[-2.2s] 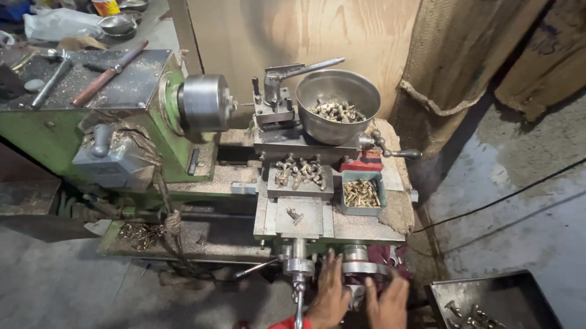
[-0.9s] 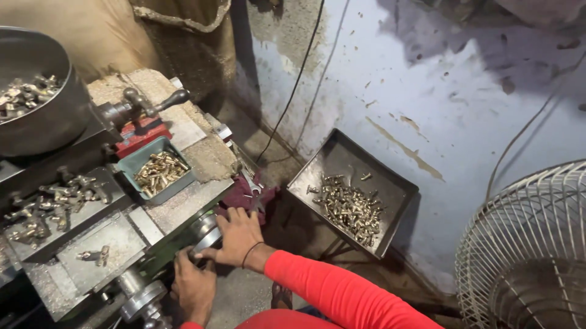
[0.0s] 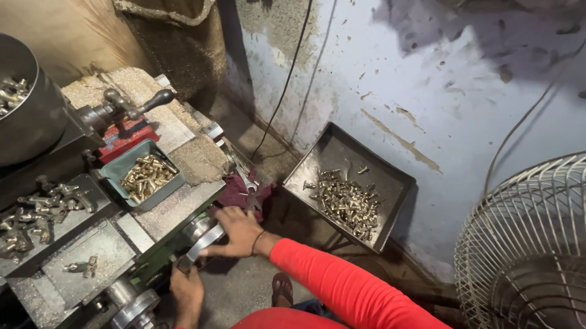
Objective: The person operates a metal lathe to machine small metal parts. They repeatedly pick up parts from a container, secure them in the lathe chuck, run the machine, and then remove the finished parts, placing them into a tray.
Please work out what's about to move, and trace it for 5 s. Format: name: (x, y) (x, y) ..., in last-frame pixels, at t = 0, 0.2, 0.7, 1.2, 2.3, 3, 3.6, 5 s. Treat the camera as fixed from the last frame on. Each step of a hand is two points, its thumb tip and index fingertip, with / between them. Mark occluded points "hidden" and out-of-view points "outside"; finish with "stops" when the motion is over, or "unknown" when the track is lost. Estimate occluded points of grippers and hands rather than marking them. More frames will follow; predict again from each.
large steel handwheel: (203, 245) (204, 243) (203, 244) (204, 243) (204, 246) (203, 243) (199, 245) (214, 241)
steel ball crank with dial: (137, 313) (137, 313) (137, 313) (137, 313) (137, 313) (137, 313) (137, 313) outside
left hand: (193, 265)/(185, 259) (194, 263)/(189, 267) (196, 266)/(185, 254) (197, 265)/(186, 253) (201, 279)/(201, 277) (192, 265)/(185, 264) (192, 266)/(181, 257) (155, 307)/(148, 303)
right hand: (205, 257)/(217, 214) (214, 244)/(231, 216) (208, 250)/(224, 212) (216, 243)/(227, 216) (222, 232)/(232, 210) (211, 245)/(222, 214) (205, 250)/(219, 219) (183, 286)/(193, 272)

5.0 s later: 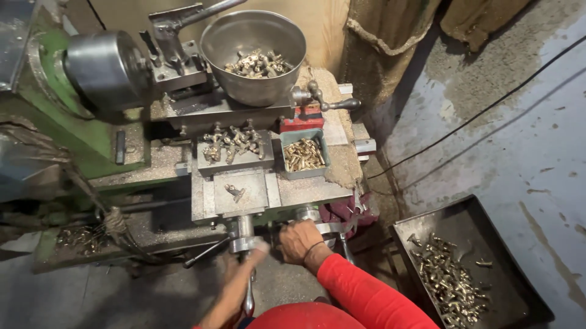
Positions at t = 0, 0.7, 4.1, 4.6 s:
small brass tap fitting: (235, 193) (235, 193) hidden (321, 188)
left hand: (260, 250)/(251, 243) (274, 285)/(245, 260) (225, 247)/(223, 246) (271, 164)/(259, 154)
right hand: (280, 249)/(292, 244) (311, 263)/(339, 230) (275, 191)/(274, 181) (319, 191)/(320, 179)

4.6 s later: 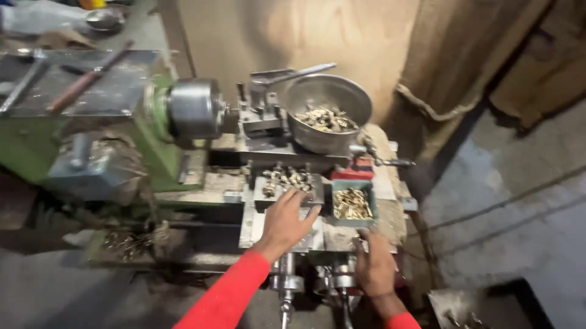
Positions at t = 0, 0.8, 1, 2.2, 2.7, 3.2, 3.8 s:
small brass tap fitting: (361, 239) (370, 255) (360, 248) hidden hidden hidden hidden
left hand: (317, 209)/(307, 197) (337, 201)/(339, 202) (338, 221)/(345, 213) (256, 306)/(250, 282) (249, 306)/(249, 273) (242, 306)/(242, 272) (321, 315)/(262, 275)
right hand: (358, 242)/(361, 231) (365, 260)/(371, 250) (361, 253)/(371, 239) (455, 313)/(458, 309) outside (391, 327)/(401, 320) (391, 305)/(386, 316)

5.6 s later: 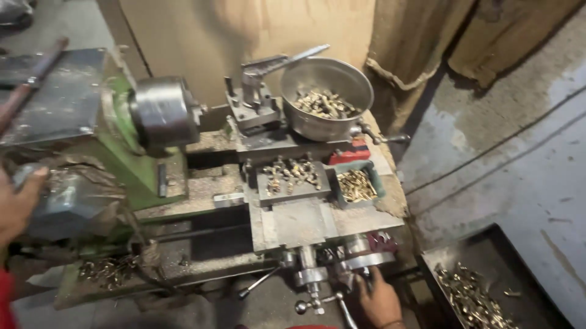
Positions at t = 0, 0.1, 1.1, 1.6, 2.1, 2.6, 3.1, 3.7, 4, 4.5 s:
T-shaped chuck key: (30, 82) (30, 82) (30, 82) (30, 82) (30, 82) (30, 82) (31, 92) (145, 69) (139, 71) (141, 76)
round steel lathe chuck: (165, 111) (165, 111) hidden hidden (163, 104) (152, 107) (156, 103) (142, 103) hidden hidden
gray switch lever: (26, 178) (26, 174) hidden hidden hidden (6, 188) stops
left hand: (45, 178)/(22, 190) (50, 175)/outside unknown
right hand: (359, 280)/(372, 268) (362, 279)/(376, 268) (370, 287)/(383, 280) (324, 296)/(337, 290) (344, 313)/(361, 311) (196, 191)/(200, 174) (25, 117)/(7, 91) (137, 80)/(129, 67) (133, 79)/(123, 65) (157, 93)/(137, 54)

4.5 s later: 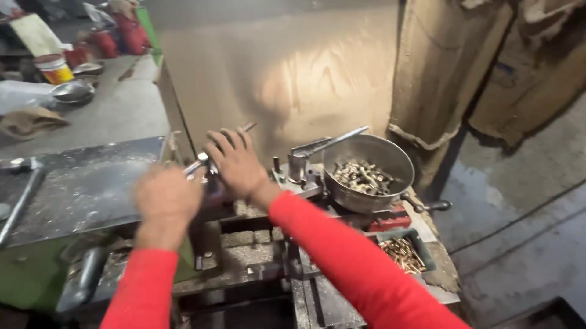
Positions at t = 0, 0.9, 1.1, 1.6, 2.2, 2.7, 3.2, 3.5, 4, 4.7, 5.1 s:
T-shaped chuck key: (203, 159) (194, 153) (196, 151) (200, 146) (196, 161) (196, 161) (198, 149) (199, 148) (205, 149) (193, 163) (195, 160)
small brass tap fitting: (239, 182) (239, 182) (239, 182) (239, 182) (257, 191) (333, 297) stops
small brass tap fitting: hidden hidden hidden (372, 161) (347, 214) (327, 258) (249, 206) (241, 188) stops
left hand: (204, 169)/(175, 178) (200, 153)/(187, 155) (201, 153)/(189, 155) (203, 150)/(192, 132) (265, 205)/(259, 184) (287, 247)/(303, 237) (206, 154)/(190, 141) (203, 154)/(190, 142) (231, 164)/(211, 144) (193, 178)/(182, 170) (200, 182)/(179, 165)
right hand: (218, 174)/(206, 144) (351, 163)/(347, 161) (358, 157)/(350, 155) (376, 168)/(368, 158) (343, 301)/(331, 283) (334, 269)/(332, 254) (254, 205)/(254, 201) (250, 181)/(249, 180) (244, 182)/(244, 180) (241, 175)/(251, 159) (208, 172)/(226, 158)

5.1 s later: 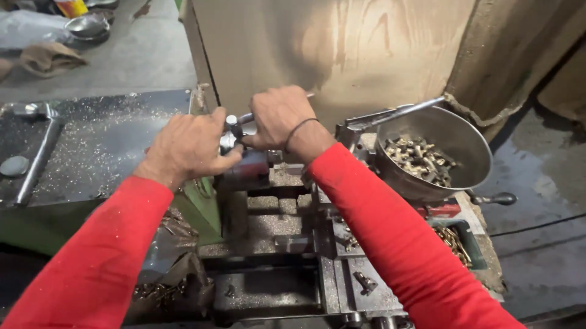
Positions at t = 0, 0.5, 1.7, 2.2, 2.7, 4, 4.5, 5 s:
T-shaped chuck key: (233, 122) (236, 125) (138, 137) stops
large steel handwheel: hidden hidden (446, 324) (442, 323) (438, 322) (431, 316) (408, 299) (440, 326)
left hand: (238, 149)/(215, 127) (242, 139)/(221, 136) (113, 164)/(93, 161) (134, 222)/(92, 198) (128, 209)/(95, 197) outside outside outside/(424, 327)
right hand: (247, 139)/(268, 124) (250, 139)/(270, 129) outside unknown

